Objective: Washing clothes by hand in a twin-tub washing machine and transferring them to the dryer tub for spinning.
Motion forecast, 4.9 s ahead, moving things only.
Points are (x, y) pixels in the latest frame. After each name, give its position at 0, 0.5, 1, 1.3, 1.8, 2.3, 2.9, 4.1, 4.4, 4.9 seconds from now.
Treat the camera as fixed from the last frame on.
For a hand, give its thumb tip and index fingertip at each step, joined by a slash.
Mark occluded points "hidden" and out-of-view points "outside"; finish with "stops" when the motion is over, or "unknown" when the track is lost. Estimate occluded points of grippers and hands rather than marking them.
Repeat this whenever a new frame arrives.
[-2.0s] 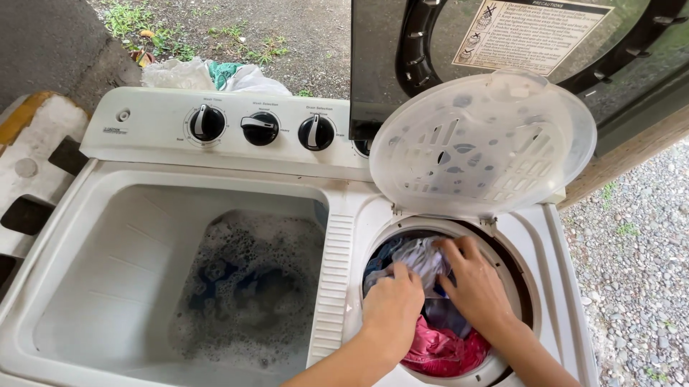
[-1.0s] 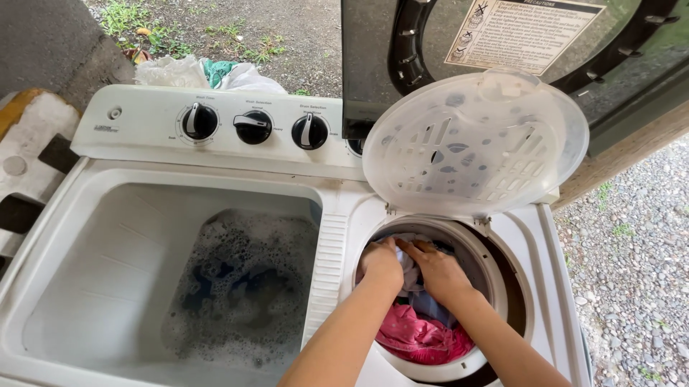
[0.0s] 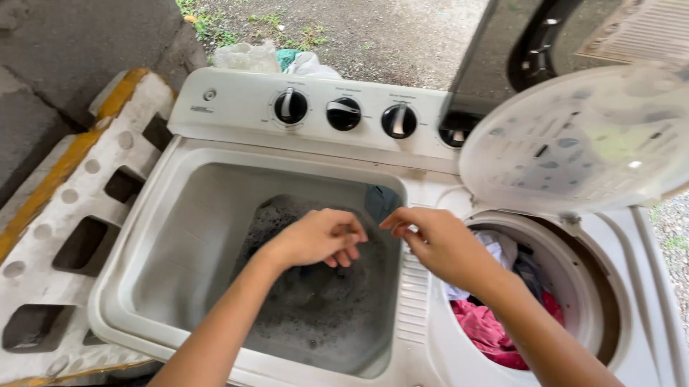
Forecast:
plain white garment: hidden hidden hidden hidden (351, 253) (347, 253) (335, 273) (304, 247) (307, 252) (306, 268)
royal blue garment: (263, 260) (263, 260) (263, 260) (263, 260) (266, 263) (285, 268) (273, 262) (271, 280) stops
left hand: (356, 238)/(362, 240) (278, 253)/(283, 236) (278, 267)/(293, 248) (281, 273)/(301, 263) (285, 291)/(283, 279) (294, 253)/(289, 248) (266, 239)/(257, 218) (285, 223)/(295, 237) (283, 214)/(304, 229) (286, 209)/(319, 234)
right hand: (401, 231)/(388, 224) (329, 255)/(325, 251) (348, 275)/(353, 260) (341, 283)/(344, 269) (345, 263)/(351, 256) (363, 244)/(363, 245) (343, 260)/(353, 260) (345, 207)/(321, 213) (342, 217)/(329, 220) (301, 251)/(299, 251)

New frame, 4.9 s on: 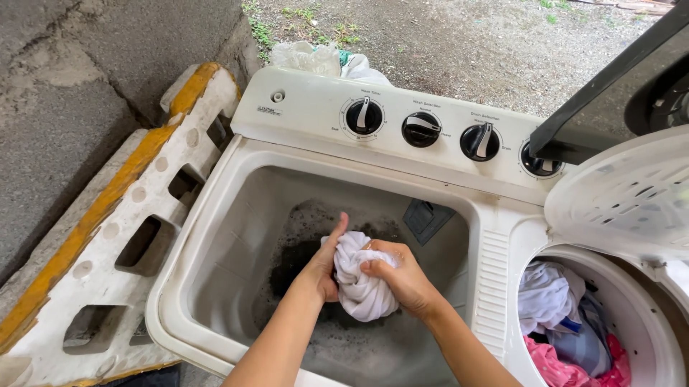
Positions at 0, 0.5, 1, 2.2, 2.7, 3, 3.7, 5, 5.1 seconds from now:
plain white garment: (363, 279) (381, 250) (398, 273) (381, 260) (460, 247) (585, 269) (576, 319) (524, 311) (522, 311)
left hand: (341, 216)/(370, 244) (360, 221)/(355, 210) (400, 268)/(401, 260) (397, 315)/(391, 310) (459, 265)/(439, 229) (578, 297)/(554, 254) (573, 338)/(558, 322) (497, 323)/(521, 256) (494, 319)/(520, 257)
right hand: (366, 265)/(361, 263) (429, 225)/(387, 230) (388, 233)/(378, 240) (366, 227)/(378, 224) (482, 213)/(467, 203) (638, 246)/(601, 217) (641, 302)/(604, 273) (560, 350)/(528, 261) (560, 351)/(527, 260)

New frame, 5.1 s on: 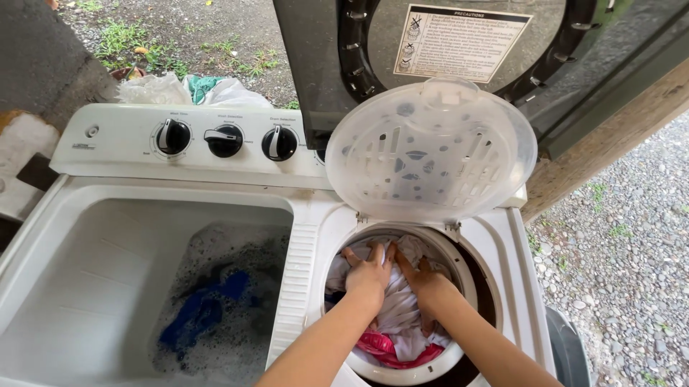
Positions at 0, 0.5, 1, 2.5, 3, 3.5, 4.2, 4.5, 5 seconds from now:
royal blue garment: (201, 310) (201, 310) (201, 310) (227, 308) (209, 300) (89, 263) (202, 254) (194, 266) (206, 278)
left hand: (365, 313)/(389, 248) (372, 304)/(394, 240) (360, 316)/(389, 283) (211, 339)/(216, 328) (209, 292)/(211, 277) (93, 239)/(110, 239) (207, 252)/(221, 245) (175, 256)/(182, 243) (214, 347)/(202, 344)
right hand: (433, 335)/(400, 250) (436, 337)/(403, 251) (408, 286)/(395, 241) (242, 302)/(242, 292) (243, 311)/(248, 287) (223, 315)/(236, 271) (200, 269)/(199, 233) (231, 232)/(223, 243) (209, 247)/(216, 272)

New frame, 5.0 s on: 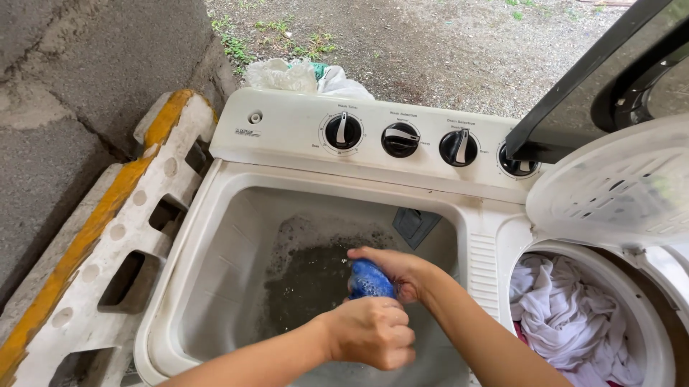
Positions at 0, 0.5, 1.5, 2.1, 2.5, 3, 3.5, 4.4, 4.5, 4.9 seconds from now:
royal blue garment: (369, 282) (348, 267) (613, 286) (569, 369) (511, 357) (520, 352) (557, 357) stops
left hand: (392, 353)/(384, 351) (392, 329)/(387, 331) (548, 314)/(545, 289) (531, 330)/(549, 326) (493, 319)/(493, 317) (483, 322)/(496, 319) (511, 301)/(510, 295) (294, 265)/(302, 246) (295, 270)/(302, 249) (303, 276)/(306, 256)
right hand: (352, 247)/(354, 272) (342, 274)/(349, 264) (597, 230)/(587, 213) (572, 371)/(542, 324) (530, 372)/(512, 342) (547, 379)/(526, 350) (555, 314)/(543, 298) (371, 292)/(373, 282) (373, 291)/(374, 281) (403, 279)/(396, 268)

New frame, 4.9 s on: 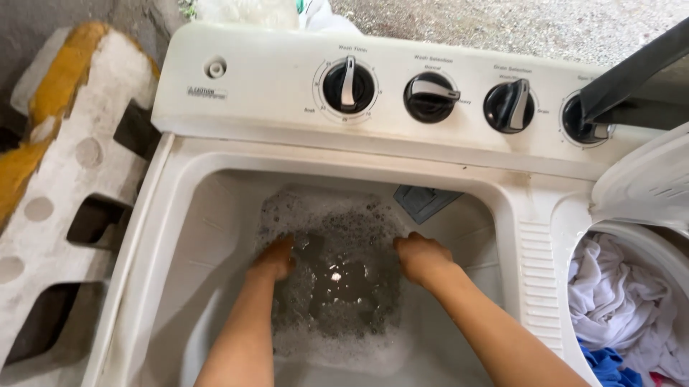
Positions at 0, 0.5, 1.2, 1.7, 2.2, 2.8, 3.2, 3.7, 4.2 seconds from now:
white garment with blue print: hidden hidden hidden (273, 245) (306, 237) (314, 256) (346, 249) (370, 252) (387, 252)
left hand: (292, 261)/(293, 238) (291, 263)/(290, 239) (278, 253)/(285, 241) (299, 281)/(288, 260) (301, 211)/(312, 218) (244, 227)/(255, 231) (293, 231)/(341, 254) (295, 207)/(353, 218) (377, 249)/(390, 236)
right hand: (407, 263)/(398, 249) (398, 275)/(384, 255) (374, 272)/(371, 265) (371, 270)/(368, 267) (361, 290)/(370, 239) (360, 254)/(351, 244) (381, 226)/(360, 214) (396, 221)/(388, 221) (409, 213)/(363, 231)

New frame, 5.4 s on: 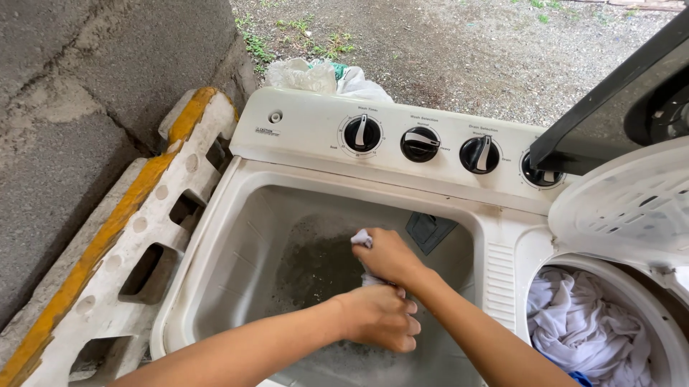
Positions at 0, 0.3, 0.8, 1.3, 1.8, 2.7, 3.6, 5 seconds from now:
white garment with blue print: (371, 269) (401, 250) (524, 256) (664, 335) (607, 345) (566, 336) (613, 349) (539, 327)
left hand: (391, 339)/(382, 332) (400, 291)/(403, 285) (463, 262)/(452, 238) (639, 345)/(621, 331) (589, 353)/(580, 295) (529, 371)/(517, 279) (578, 291)/(539, 252) (486, 361)/(513, 271)
right hand: (355, 249)/(357, 247) (393, 240)/(388, 226) (567, 222)/(583, 199) (668, 260)/(644, 246) (601, 335)/(607, 277) (608, 352)/(575, 275) (660, 366)/(605, 327) (546, 366)/(510, 288)

